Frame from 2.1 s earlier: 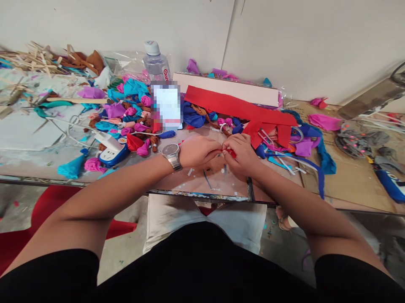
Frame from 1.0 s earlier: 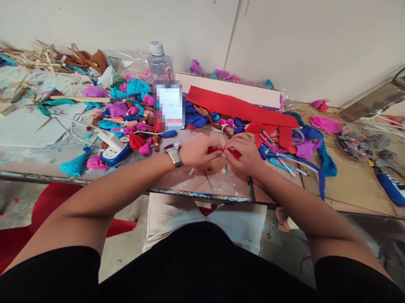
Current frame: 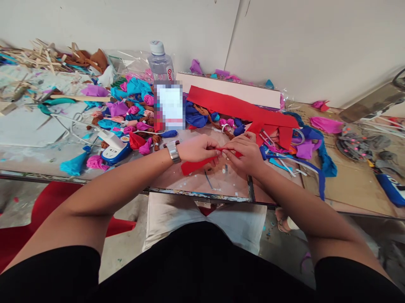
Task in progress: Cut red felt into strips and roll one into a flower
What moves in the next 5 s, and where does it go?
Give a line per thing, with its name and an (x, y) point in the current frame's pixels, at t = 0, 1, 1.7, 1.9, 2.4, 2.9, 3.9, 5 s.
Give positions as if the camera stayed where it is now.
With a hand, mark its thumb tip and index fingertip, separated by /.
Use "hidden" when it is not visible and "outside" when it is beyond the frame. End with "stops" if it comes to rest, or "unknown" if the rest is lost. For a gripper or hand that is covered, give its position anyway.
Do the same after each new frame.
narrow red felt strip: (229, 151) (227, 151) (230, 145) (231, 146) (236, 131) (239, 124) (239, 124) (232, 151)
left hand: (222, 154)/(219, 160) (224, 155)/(220, 162) (221, 151)/(224, 144) (220, 148)/(223, 146) (219, 131)/(215, 120) (206, 113)/(200, 102) (209, 115)/(205, 112) (225, 153)/(220, 160)
right hand: (222, 151)/(222, 151) (224, 151)/(221, 151) (227, 146)/(225, 145) (228, 146)/(225, 145) (243, 134)/(241, 132) (248, 127)/(248, 125) (247, 128)/(245, 127) (223, 150)/(222, 150)

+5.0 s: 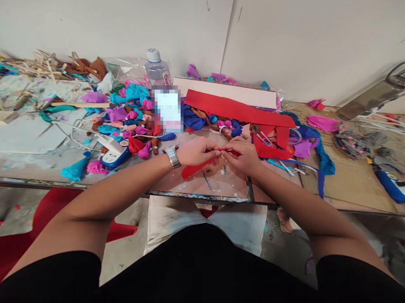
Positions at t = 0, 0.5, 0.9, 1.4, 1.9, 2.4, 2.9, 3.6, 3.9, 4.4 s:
left hand: (222, 154)/(218, 161) (224, 153)/(219, 159) (225, 149)/(219, 157) (222, 150)/(219, 157) (219, 151)/(214, 154) (219, 151)/(216, 152) (220, 150)/(216, 152) (219, 151)/(214, 155) (218, 151)/(211, 157) (219, 155)/(215, 161)

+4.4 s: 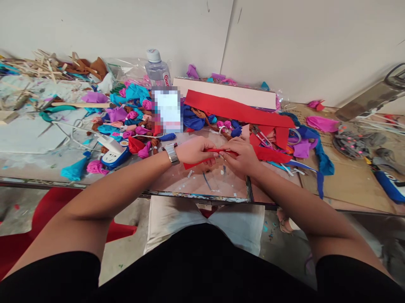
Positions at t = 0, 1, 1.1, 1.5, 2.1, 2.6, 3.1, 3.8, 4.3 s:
left hand: (220, 155)/(215, 162) (224, 154)/(217, 159) (224, 154)/(216, 159) (225, 152)/(215, 159) (221, 150)/(216, 152) (220, 150)/(216, 151) (219, 151)/(217, 152) (220, 153)/(215, 155) (219, 152)/(215, 152)

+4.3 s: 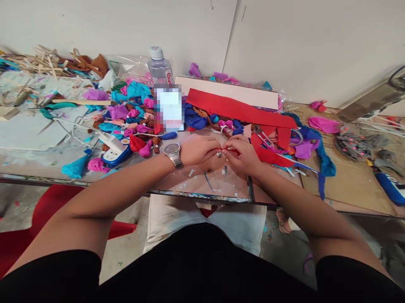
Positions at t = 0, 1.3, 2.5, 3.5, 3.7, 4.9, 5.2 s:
narrow red felt strip: (233, 152) (224, 151) (230, 151) (226, 153) (227, 153) (233, 149) (235, 149)
left hand: (220, 152)/(216, 151) (222, 154)/(214, 161) (219, 155)/(214, 162) (227, 152)/(218, 161) (227, 155)/(216, 160) (223, 149)/(219, 150) (223, 150)/(219, 149)

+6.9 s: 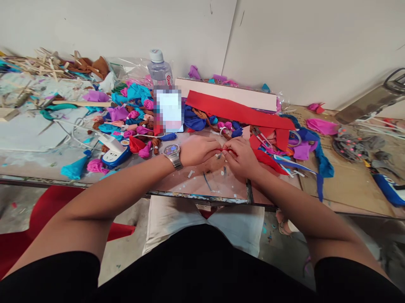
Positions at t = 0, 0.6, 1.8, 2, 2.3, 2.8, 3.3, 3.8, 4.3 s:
left hand: (220, 151)/(218, 151) (219, 151)/(217, 152) (212, 153)/(214, 154) (207, 148)/(212, 147) (212, 129)/(213, 136) (220, 145)/(217, 139) (218, 158)/(215, 163) (219, 159)/(215, 164) (218, 159)/(212, 165)
right hand: (223, 151)/(223, 152) (224, 152)/(223, 153) (226, 157)/(228, 158) (226, 156)/(230, 157) (228, 153)/(231, 155) (227, 154)/(230, 155) (225, 157)/(226, 158) (221, 156)/(223, 157) (220, 156)/(221, 156)

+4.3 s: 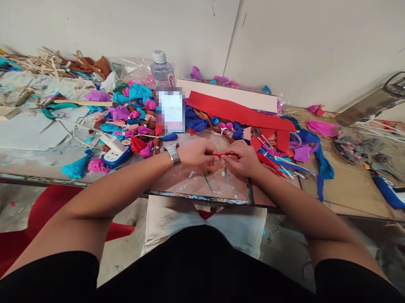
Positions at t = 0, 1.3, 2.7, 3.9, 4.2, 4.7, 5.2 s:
left hand: (219, 160)/(212, 166) (223, 160)/(220, 162) (221, 155)/(217, 156) (222, 155)/(216, 161) (223, 158)/(217, 162) (227, 153)/(221, 160) (227, 155)/(220, 161)

